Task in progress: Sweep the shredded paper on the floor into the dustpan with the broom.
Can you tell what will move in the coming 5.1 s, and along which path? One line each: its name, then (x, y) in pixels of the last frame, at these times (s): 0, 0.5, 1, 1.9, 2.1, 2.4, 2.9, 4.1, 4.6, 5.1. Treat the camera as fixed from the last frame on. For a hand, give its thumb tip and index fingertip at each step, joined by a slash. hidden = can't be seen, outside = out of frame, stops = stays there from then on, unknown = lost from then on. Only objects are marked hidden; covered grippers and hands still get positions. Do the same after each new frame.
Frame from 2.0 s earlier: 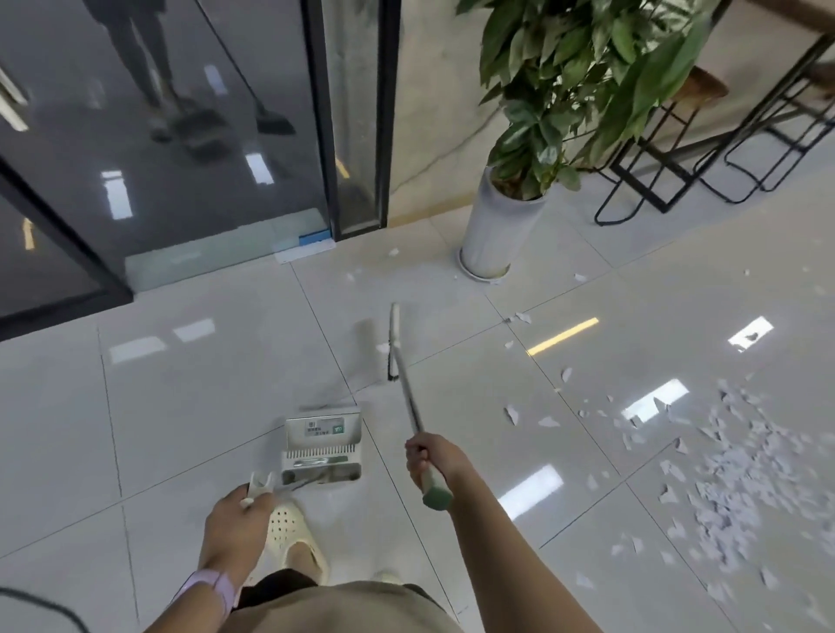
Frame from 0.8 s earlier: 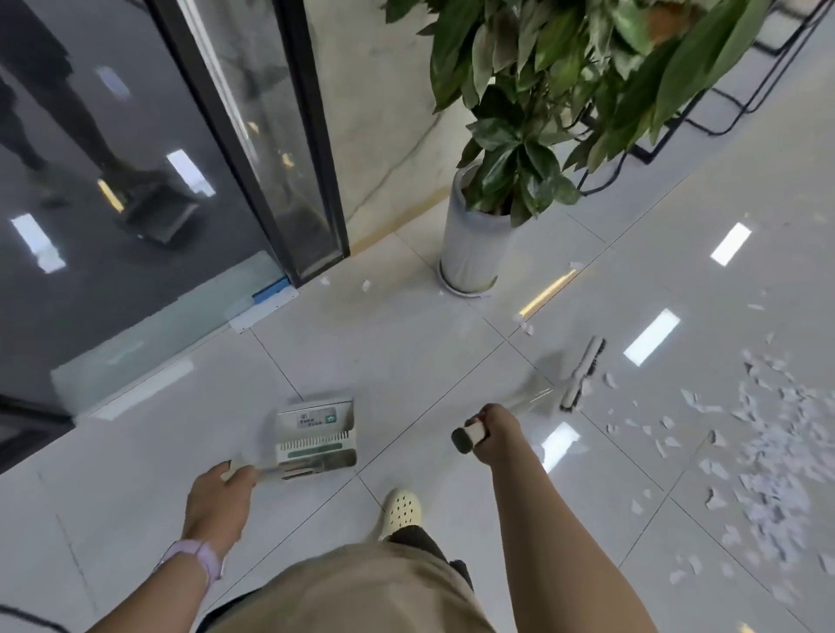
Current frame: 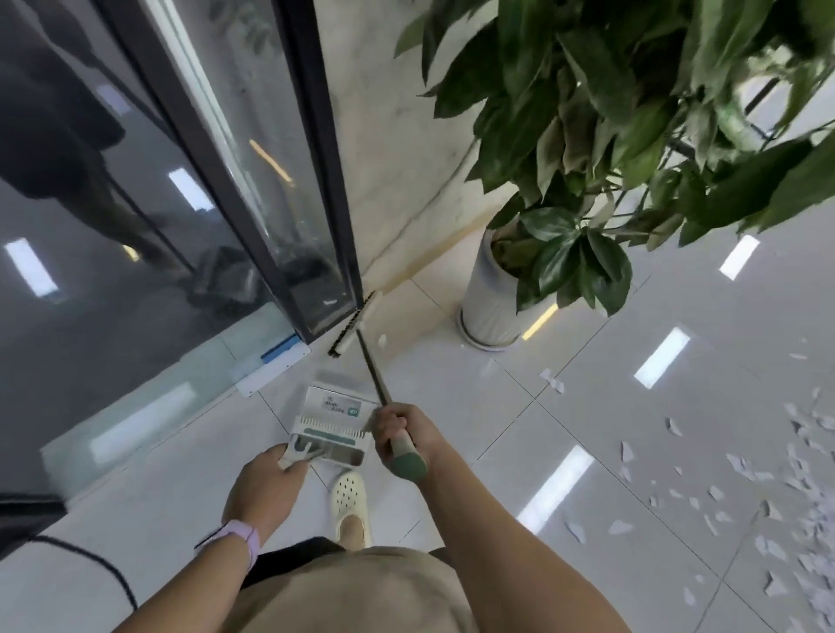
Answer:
white broom with green-tipped handle: (456, 420) (383, 341) (503, 383) (652, 351) (673, 365) (713, 373) (704, 336) (758, 357) (773, 420) outside
white long-handled dustpan: (333, 426) (304, 370) (420, 381) (553, 381) (553, 381) (576, 391) (644, 368) (658, 348) (638, 371) (738, 384)
left hand: (299, 462)/(305, 460) (274, 394)/(276, 397) (378, 388)/(388, 381) (505, 389)/(506, 398) (505, 390)/(500, 392) (528, 389)/(524, 393) (603, 354)/(603, 356) (624, 326)/(617, 338) (610, 338)/(607, 347) (696, 363)/(690, 365)

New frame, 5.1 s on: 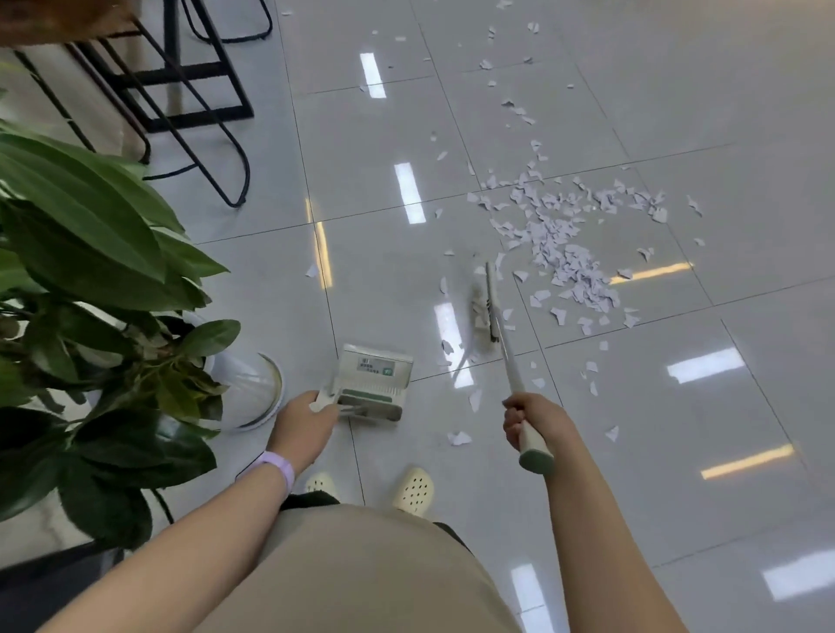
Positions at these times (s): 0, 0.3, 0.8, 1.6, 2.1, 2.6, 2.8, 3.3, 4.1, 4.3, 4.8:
white broom with green-tipped handle: (510, 368) (529, 434) (429, 419) (495, 307) (621, 435) (634, 389) (637, 315) (698, 280) (734, 281) (728, 214) (789, 144)
white long-handled dustpan: (372, 382) (392, 355) (371, 322) (365, 296) (443, 296) (559, 286) (549, 286) (566, 262) (610, 239) (626, 231) (677, 196)
pile of shredded white paper: (558, 238) (558, 238) (558, 238) (497, 171) (553, 234) stops
left hand: (330, 406)/(325, 421) (362, 391)/(364, 396) (342, 337)/(338, 342) (358, 312)/(362, 316) (443, 320)/(446, 323) (520, 309)/(522, 315) (516, 303)/(519, 315) (543, 284)/(544, 294) (583, 238)/(585, 243) (594, 221)/(596, 225) (646, 192)/(643, 198)
right hand: (505, 411)/(508, 409) (503, 462)/(518, 469) (383, 410)/(392, 408) (465, 334)/(486, 354) (567, 420)/(583, 424) (575, 385)/(585, 380) (603, 333)/(615, 329) (674, 289)/(693, 300) (696, 284)/(721, 280) (683, 221)/(711, 211) (773, 154)/(784, 160)

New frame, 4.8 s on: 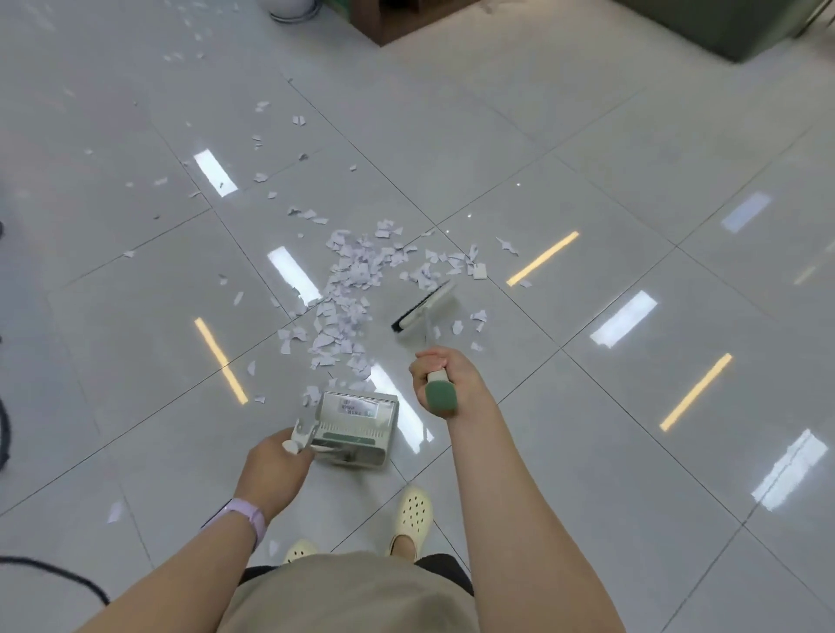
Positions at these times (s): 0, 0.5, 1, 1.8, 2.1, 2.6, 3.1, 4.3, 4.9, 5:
white broom with green-tipped handle: (431, 339) (547, 406) (549, 355) (423, 190) (474, 155) (632, 161) (561, 168) (557, 68) (531, 57) (499, 53)
white long-handled dustpan: (354, 426) (444, 414) (458, 335) (368, 241) (421, 220) (510, 211) (482, 205) (479, 136) (465, 99) (443, 111)
pile of shredded white paper: (344, 303) (344, 303) (344, 303) (353, 238) (344, 274) stops
left hand: (303, 451)/(304, 459) (402, 412)/(408, 420) (432, 338)/(435, 343) (352, 254)/(358, 253) (409, 230)/(412, 230) (486, 212)/(493, 213) (465, 204)/(465, 210) (469, 136)/(461, 148) (454, 109)/(459, 108) (434, 114)/(431, 120)
right hand: (418, 359)/(434, 360) (534, 430)/(549, 432) (522, 376)/(529, 371) (430, 213)/(451, 219) (472, 182)/(488, 172) (614, 182)/(628, 173) (549, 195)/(552, 184) (551, 62)/(561, 47) (499, 81)/(499, 76) (475, 83)/(475, 77)

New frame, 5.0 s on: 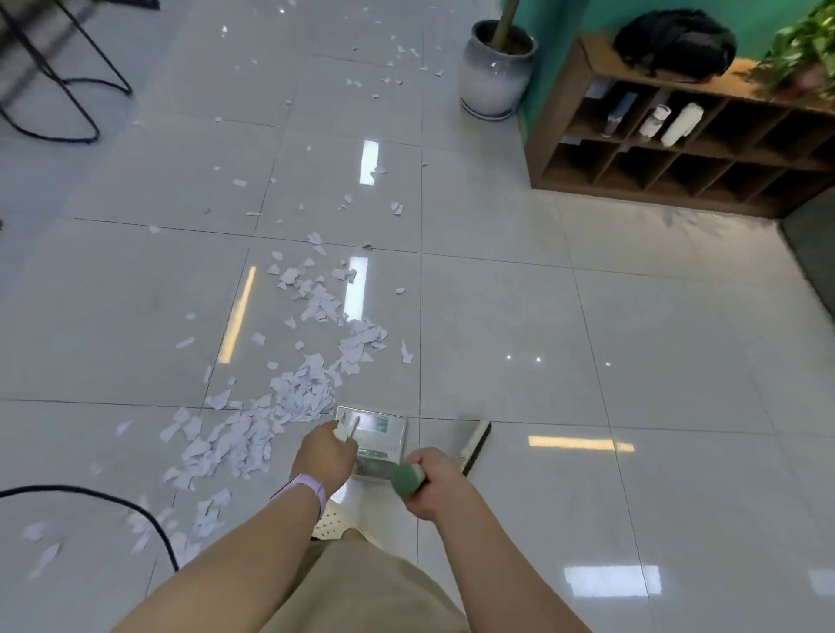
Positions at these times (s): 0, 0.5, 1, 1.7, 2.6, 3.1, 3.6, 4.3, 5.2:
white broom with green-tipped handle: (466, 458) (295, 330) (212, 380) outside (6, 517) outside outside outside outside
white long-handled dustpan: (369, 441) (222, 436) (223, 494) outside outside outside outside outside outside
pile of shredded white paper: (295, 392) (212, 355) (275, 276) stops
left hand: (346, 444)/(350, 437) (216, 452)/(209, 442) (246, 510)/(248, 513) outside outside outside outside outside outside
right hand: (401, 475)/(404, 470) (289, 373)/(323, 363) (216, 410)/(239, 391) (176, 627)/(173, 609) (56, 541)/(48, 524) outside outside outside outside

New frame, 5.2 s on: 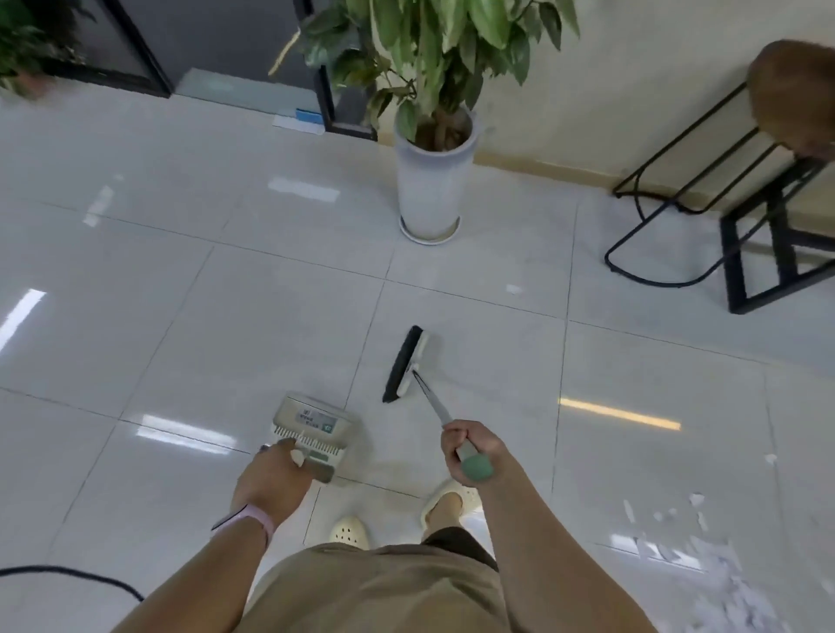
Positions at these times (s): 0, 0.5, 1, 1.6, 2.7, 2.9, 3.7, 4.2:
white broom with green-tipped handle: (437, 406) (737, 480) (690, 348) (578, 222) outside outside (681, 511) (687, 549)
white long-handled dustpan: (313, 435) (541, 368) (579, 307) (509, 242) outside outside outside outside
left hand: (309, 460)/(309, 456) (502, 384)/(507, 389) (541, 341)/(538, 333) (486, 239)/(486, 243) outside outside outside outside
right hand: (442, 431)/(456, 428) (677, 482)/(687, 480) (655, 375)/(680, 376) (568, 240)/(577, 236) outside outside (686, 478)/(689, 482) (703, 502)/(712, 509)

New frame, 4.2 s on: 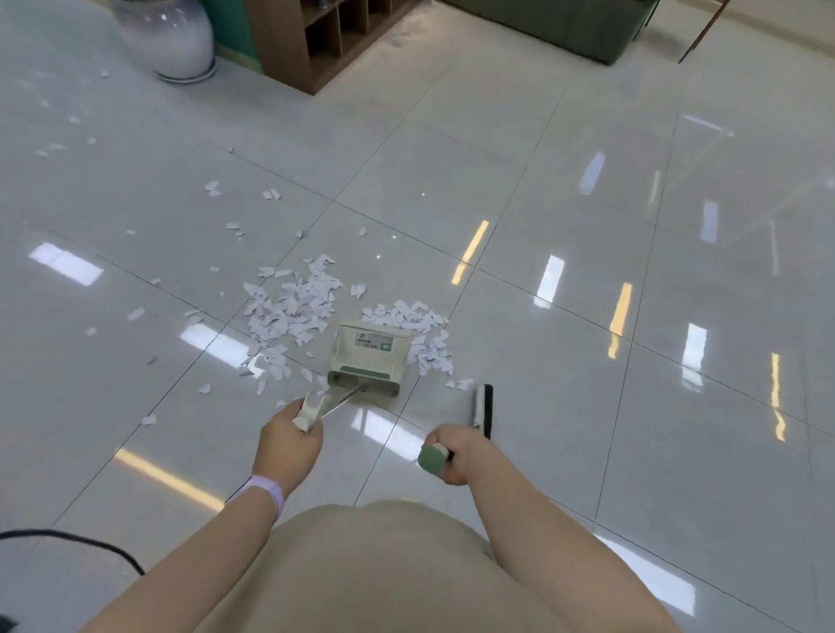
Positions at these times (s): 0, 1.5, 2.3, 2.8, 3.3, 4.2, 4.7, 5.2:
white broom with green-tipped handle: (474, 427) (399, 303) (324, 191) (399, 196) (380, 188) (243, 163) (272, 85) (367, 100)
white long-handled dustpan: (368, 359) (279, 278) (240, 253) (299, 232) (266, 190) (116, 220) (158, 179) (228, 131)
pile of shredded white paper: (303, 313) (303, 313) (303, 313) (303, 313) (303, 313) (176, 246) (176, 230) (176, 230)
left hand: (312, 423)/(318, 423) (239, 305)/(243, 308) (236, 288)/(241, 282) (275, 259)/(282, 256) (240, 207)/(242, 201) (115, 240)/(115, 230) (179, 189)/(167, 191) (230, 151)/(234, 147)
right hand: (432, 456)/(429, 449) (385, 337)/(385, 333) (328, 219)/(337, 207) (396, 226)/(399, 218) (383, 209)/(384, 202) (254, 163)/(277, 164) (285, 94)/(295, 90) (362, 109)/(364, 97)

